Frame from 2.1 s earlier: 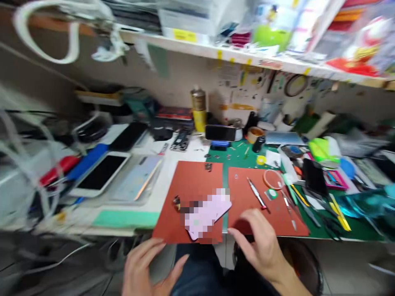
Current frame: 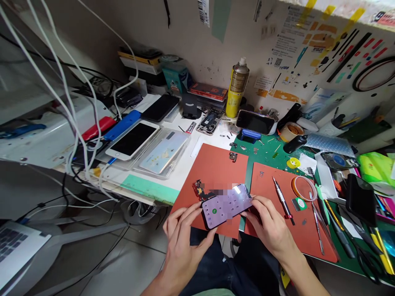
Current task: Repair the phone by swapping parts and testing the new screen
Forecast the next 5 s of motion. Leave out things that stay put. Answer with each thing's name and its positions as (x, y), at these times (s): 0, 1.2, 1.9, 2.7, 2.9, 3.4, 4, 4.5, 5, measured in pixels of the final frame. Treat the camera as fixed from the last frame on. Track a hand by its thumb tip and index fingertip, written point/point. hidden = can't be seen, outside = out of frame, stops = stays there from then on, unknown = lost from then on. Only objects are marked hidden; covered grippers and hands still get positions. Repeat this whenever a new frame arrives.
smartphone with loose screen and attached flex board: (227, 206) (226, 207) (219, 206) (232, 207) (232, 208) (236, 211) (237, 214) stops
left hand: (208, 224)/(202, 210) (196, 242)/(203, 230) (202, 233)/(212, 211) (224, 236)/(225, 211) (225, 238)/(226, 213) (230, 246)/(228, 220) (236, 255)/(231, 224) (239, 254)/(232, 223) (240, 248)/(235, 220)
right hand: (249, 211)/(247, 201) (254, 207)/(223, 193) (242, 215)/(229, 176) (237, 227)/(230, 178) (236, 229)/(230, 179) (235, 235)/(229, 182) (236, 235)/(229, 184) (237, 232)/(231, 182) (238, 228)/(233, 180)

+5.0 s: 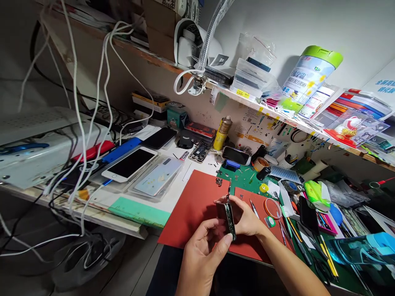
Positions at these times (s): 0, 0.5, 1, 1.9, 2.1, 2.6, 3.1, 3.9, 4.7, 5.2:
smartphone with loose screen and attached flex board: (228, 220) (228, 218) (229, 218) (221, 219) (220, 220) (211, 221) (210, 224) (213, 222) (212, 222) (216, 219)
left hand: (232, 231)/(226, 222) (232, 230)/(225, 219) (233, 230)/(226, 220) (212, 230)/(210, 222) (202, 230)/(203, 223) (194, 235)/(187, 219) (196, 249)/(193, 234) (186, 262)/(204, 250) (191, 228)/(201, 217) (192, 223)/(203, 213)
right hand: (225, 239)/(221, 199) (226, 240)/(221, 199) (225, 238)/(223, 199) (235, 225)/(224, 197) (238, 224)/(221, 202) (234, 225)/(215, 202) (231, 225)/(214, 203) (231, 224)/(216, 203) (229, 216)/(220, 201) (242, 203)/(237, 201)

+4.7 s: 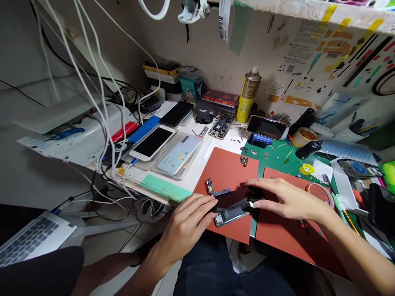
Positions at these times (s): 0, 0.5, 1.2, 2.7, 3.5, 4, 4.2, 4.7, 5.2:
left hand: (211, 212)/(220, 203) (210, 206)/(221, 199) (211, 201)/(221, 196) (210, 198)/(217, 190) (216, 218)/(220, 208) (216, 224)/(221, 215) (216, 225)/(215, 211) (217, 220)/(212, 203) (217, 217)/(214, 205)
right hand: (255, 204)/(243, 185) (273, 190)/(266, 186) (271, 183)/(264, 185) (250, 218)/(248, 218) (247, 225)/(249, 225) (247, 232)/(247, 232) (244, 233)/(243, 232) (242, 235)/(238, 235) (246, 239)/(240, 235)

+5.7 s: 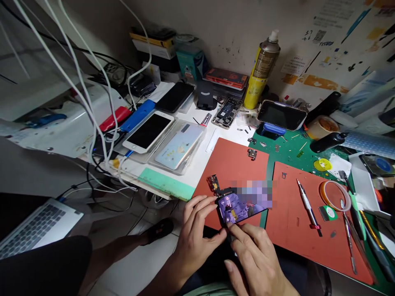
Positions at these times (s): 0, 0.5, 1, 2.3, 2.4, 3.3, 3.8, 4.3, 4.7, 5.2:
left hand: (219, 220)/(218, 207) (218, 220)/(217, 207) (224, 218)/(219, 206) (224, 217)/(219, 198) stops
right hand: (233, 256)/(228, 244) (220, 251)/(219, 233) (254, 242)/(248, 240) (270, 221)/(270, 216) (271, 221)/(271, 216) (250, 244)/(243, 232) (255, 240)/(248, 231) (249, 239)/(242, 229) (249, 233)/(243, 221) (251, 225)/(246, 212)

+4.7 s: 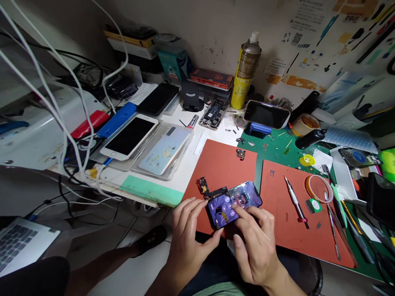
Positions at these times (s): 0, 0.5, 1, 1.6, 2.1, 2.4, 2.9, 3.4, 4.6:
left hand: (213, 221)/(208, 203) (214, 220)/(208, 203) (214, 220)/(207, 202) (213, 220)/(206, 204) (213, 223)/(205, 204) (211, 223)/(205, 204) (214, 220)/(207, 204) (212, 220)/(207, 205) (196, 217)/(209, 207)
right hand: (239, 235)/(232, 223) (241, 226)/(236, 213) (251, 235)/(243, 229) (272, 222)/(272, 223) (248, 248)/(238, 241) (229, 251)/(219, 242) (261, 237)/(253, 235) (258, 239)/(251, 236) (260, 230)/(254, 222)

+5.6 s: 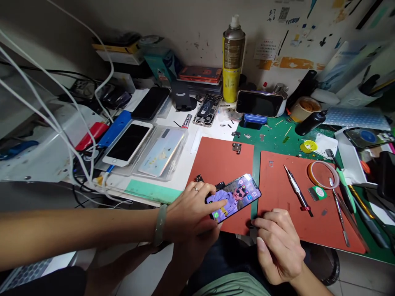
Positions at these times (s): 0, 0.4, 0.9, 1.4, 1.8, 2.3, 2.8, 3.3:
left hand: (217, 222)/(225, 205) (216, 195)/(226, 185) (230, 181)/(246, 182) (224, 175)/(245, 176) (207, 214)/(205, 198) (213, 215)/(207, 201) stops
right hand: (262, 238)/(254, 240) (263, 240)/(256, 246) (263, 240)/(256, 246) (262, 233)/(258, 237) (263, 236)/(253, 231) (259, 238)/(251, 240) (255, 236)/(248, 239) (254, 235)/(248, 240)

